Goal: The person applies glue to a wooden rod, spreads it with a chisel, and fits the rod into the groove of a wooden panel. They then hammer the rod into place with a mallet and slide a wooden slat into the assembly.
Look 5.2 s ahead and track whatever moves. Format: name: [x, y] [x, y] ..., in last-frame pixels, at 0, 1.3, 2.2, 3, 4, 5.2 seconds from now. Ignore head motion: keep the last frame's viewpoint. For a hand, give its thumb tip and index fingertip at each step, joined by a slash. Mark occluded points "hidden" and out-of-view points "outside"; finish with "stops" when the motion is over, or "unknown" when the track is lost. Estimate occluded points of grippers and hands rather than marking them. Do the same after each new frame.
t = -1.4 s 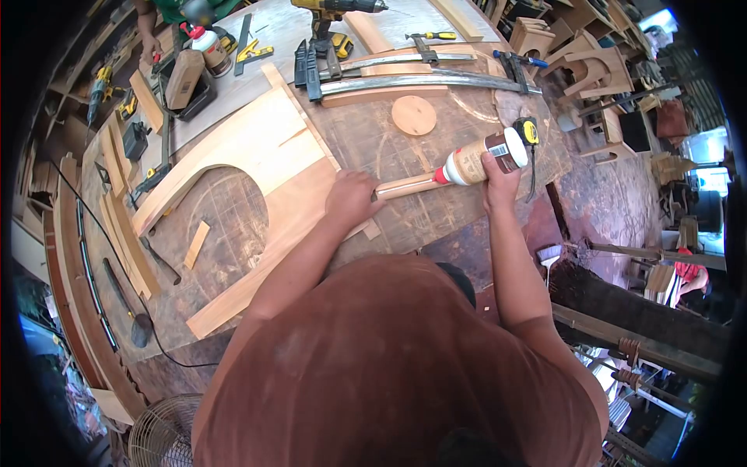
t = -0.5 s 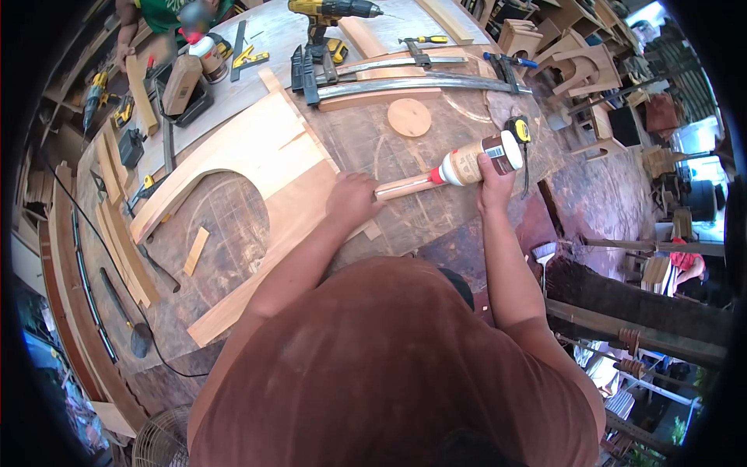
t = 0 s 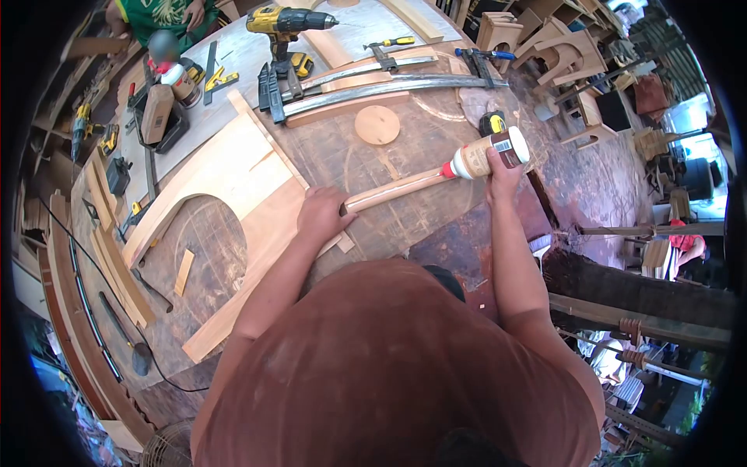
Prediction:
glue bottle with red cap: [487, 155] [450, 158] [412, 165] [464, 160] [452, 90] [451, 103]
grooved round wooden rod: [411, 183] [390, 191] [368, 199] [399, 187] [430, 179] [417, 183]
left hand: [354, 214]/[348, 197] [351, 213]/[346, 196] [351, 215]/[348, 200] [351, 213]/[347, 198] [356, 222]/[345, 198] [229, 202]/[233, 210]
right hand: [488, 147]/[504, 137] [449, 153]/[465, 134] [412, 163]/[426, 141] [490, 146]/[477, 138] [435, 118]/[423, 105] [438, 189]/[426, 162]

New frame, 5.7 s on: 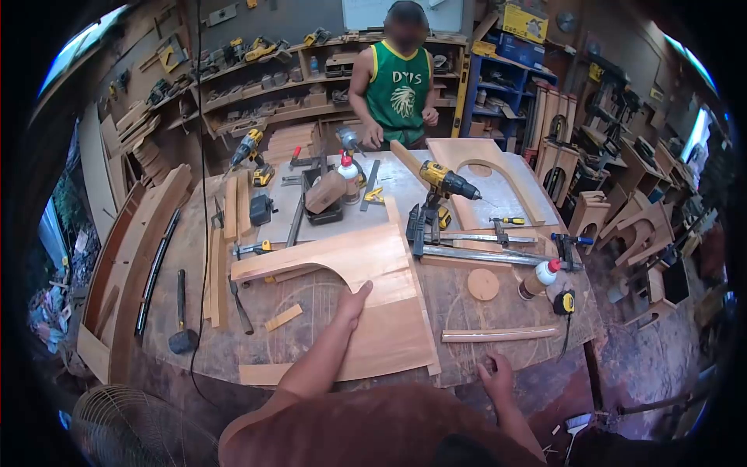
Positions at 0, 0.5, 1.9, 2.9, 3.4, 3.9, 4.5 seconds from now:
grooved round wooden rod: [500, 335] [500, 335] [609, 152] [319, 96] [340, 89] [356, 113] [374, 112]
wooden panel with arched cutout: [376, 286] [342, 238] [368, 197] stops
left hand: [370, 280]/[365, 280] [297, 237]/[323, 217] [326, 262]/[339, 217] [182, 89]/[188, 97] [207, 103]/[221, 126] [189, 114]/[213, 118] [192, 136]/[208, 114]
right hand: [479, 366]/[490, 352] [527, 339]/[535, 322] [666, 234]/[666, 207] [377, 97]/[369, 78] [414, 96]/[410, 66] [478, 115]/[466, 108] [533, 149]/[514, 118]

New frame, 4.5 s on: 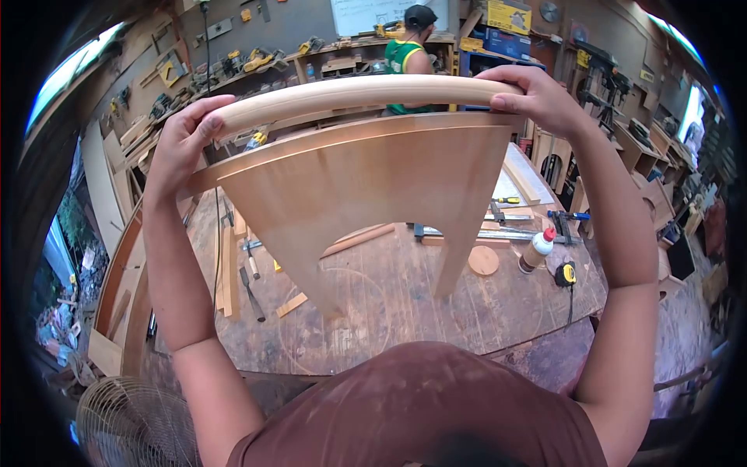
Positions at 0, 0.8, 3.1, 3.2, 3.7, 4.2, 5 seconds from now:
grooved round wooden rod: [364, 91] [339, 113] [375, 96] [378, 98] [342, 119] [355, 111] [270, 128]
wooden panel with arched cutout: [376, 181] [372, 178] [364, 170] [363, 172] [358, 180] [362, 187] [366, 186]
left hand: [222, 112]/[232, 99] [220, 151]/[228, 127] [210, 138]/[212, 122] [212, 140]/[214, 123] [217, 139]/[222, 123] [216, 145]/[224, 127] [216, 145]/[228, 129]
right hand: [490, 103]/[476, 85] [496, 107]/[488, 80] [509, 87]/[489, 94] [513, 92]/[493, 98] [482, 119]/[487, 92] [491, 104]/[493, 79] [289, 160]/[284, 112]

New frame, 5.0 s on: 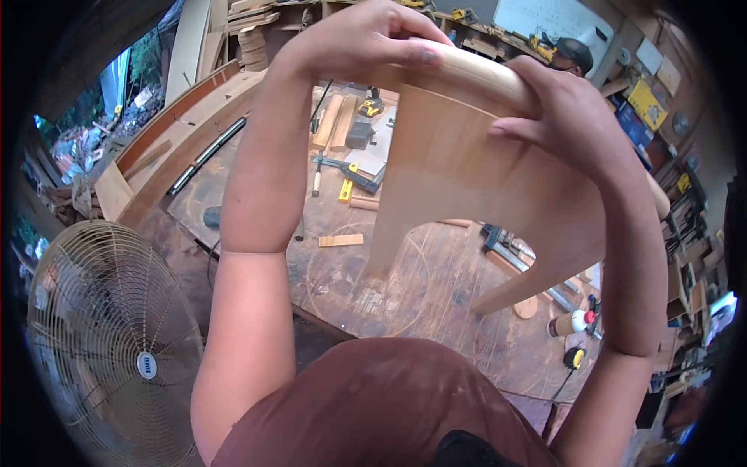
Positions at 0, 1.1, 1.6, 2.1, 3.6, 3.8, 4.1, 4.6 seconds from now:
grooved round wooden rod: [504, 84] [449, 62] [446, 65] [478, 77] [608, 157] [605, 154] [602, 153] [565, 129]
wooden panel with arched cutout: [490, 181] [421, 141] [416, 130] [437, 132] [586, 227] [578, 219] [582, 216] [538, 193]
left hand: [438, 54]/[449, 47] [410, 100]/[435, 37] [417, 95]/[431, 37] [419, 97]/[434, 41] [593, 184]/[606, 119] [585, 197]/[592, 141] [576, 182]/[586, 138] [524, 156]/[527, 114]
right hand: [501, 128]/[521, 80] [442, 113]/[467, 62] [446, 111]/[457, 51] [499, 138]/[503, 84] [631, 194]/[620, 164] [669, 151]/[646, 151] [642, 194]/[626, 158] [625, 175]/[613, 122]

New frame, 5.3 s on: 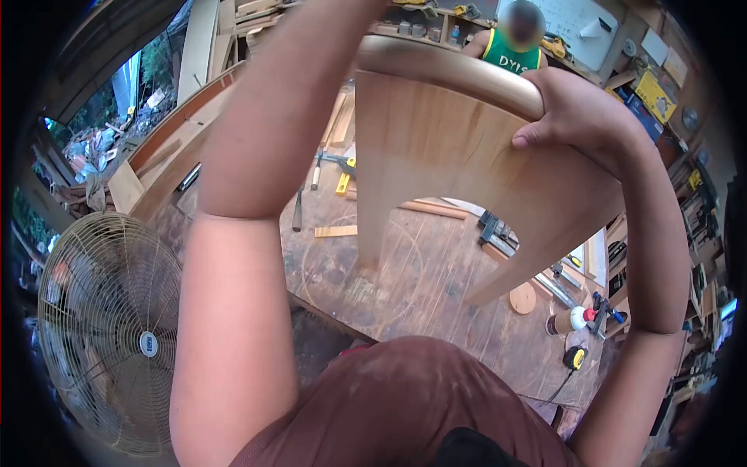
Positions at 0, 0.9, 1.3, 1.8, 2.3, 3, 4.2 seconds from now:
grooved round wooden rod: [496, 85] [563, 111] [559, 110] [569, 116] [525, 88] [423, 56] [498, 77]
wooden panel with arched cutout: [473, 152] [500, 178] [546, 187] [550, 194] [500, 161] [451, 150] [488, 157]
black rubber mallet: [231, 196] [231, 196] [231, 196] [231, 196] [231, 196] [231, 196] [325, 281]
left hand: [524, 20]/[483, 21] [539, 146]/[533, 101] [547, 145]/[550, 107] [562, 164]/[540, 107] [500, 123]/[490, 80] [422, 106]/[427, 75] [481, 106]/[481, 59]
right hand: [525, 145]/[517, 94] [630, 181]/[649, 146] [554, 322]/[555, 322] [584, 361]/[578, 367] [472, 326]/[476, 331] [236, 227]/[234, 208] [341, 291]/[347, 254]

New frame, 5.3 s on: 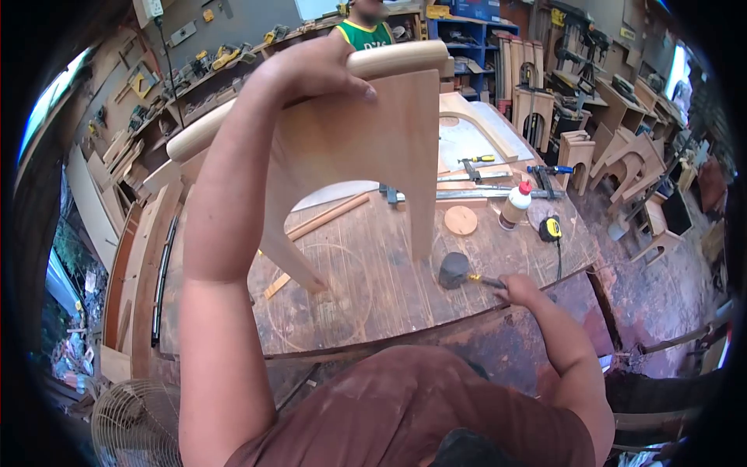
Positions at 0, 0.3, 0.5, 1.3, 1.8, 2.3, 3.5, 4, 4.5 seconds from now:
grooved round wooden rod: [356, 65] [359, 65] [357, 67] [350, 67] [353, 69] [245, 102] [342, 74] [343, 75] [288, 89]
wooden panel with arched cutout: [338, 140] [338, 141] [349, 142] [350, 142] [337, 146] [332, 146] [334, 148] [319, 153] [295, 158]
black rubber mallet: [472, 277] [508, 214] [560, 117] [507, 85] [517, 84] [522, 100] [486, 84] [482, 89] [542, 89]
left hand: [367, 90]/[349, 66] [368, 93]/[349, 68] [373, 97]/[348, 73] [367, 99]/[345, 72] [360, 98]/[341, 75] [359, 105]/[332, 80] [353, 106]/[337, 79] [353, 107]/[334, 81] [194, 156]/[178, 147]
right hand: [498, 293]/[505, 285] [502, 256]/[506, 263] [546, 150]/[536, 158] [504, 117]/[497, 125] [510, 108]/[505, 119] [512, 110]/[505, 119] [482, 125]/[477, 128] [480, 127]/[477, 133] [536, 118]/[528, 120]

